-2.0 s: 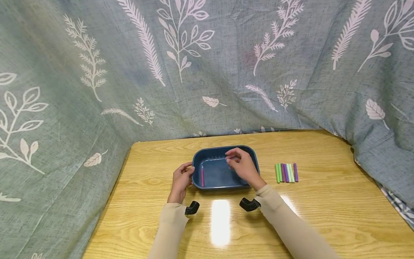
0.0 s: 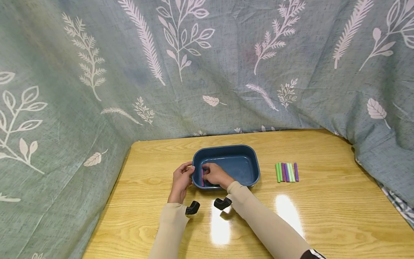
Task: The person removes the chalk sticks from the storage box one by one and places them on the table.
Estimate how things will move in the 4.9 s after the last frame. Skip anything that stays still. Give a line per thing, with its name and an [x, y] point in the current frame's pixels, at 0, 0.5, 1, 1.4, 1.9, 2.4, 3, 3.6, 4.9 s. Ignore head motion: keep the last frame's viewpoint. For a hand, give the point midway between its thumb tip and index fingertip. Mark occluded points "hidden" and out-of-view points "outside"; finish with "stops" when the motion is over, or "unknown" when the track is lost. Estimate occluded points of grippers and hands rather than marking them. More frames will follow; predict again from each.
purple chalk stick: [202, 178] [202, 177] [204, 176] [209, 172] [229, 164] [254, 161] [284, 164] [304, 168] [300, 172]
right hand: [197, 173] [196, 177] [197, 177] [201, 167] [223, 159] [249, 155] [280, 157] [299, 161] [299, 166]

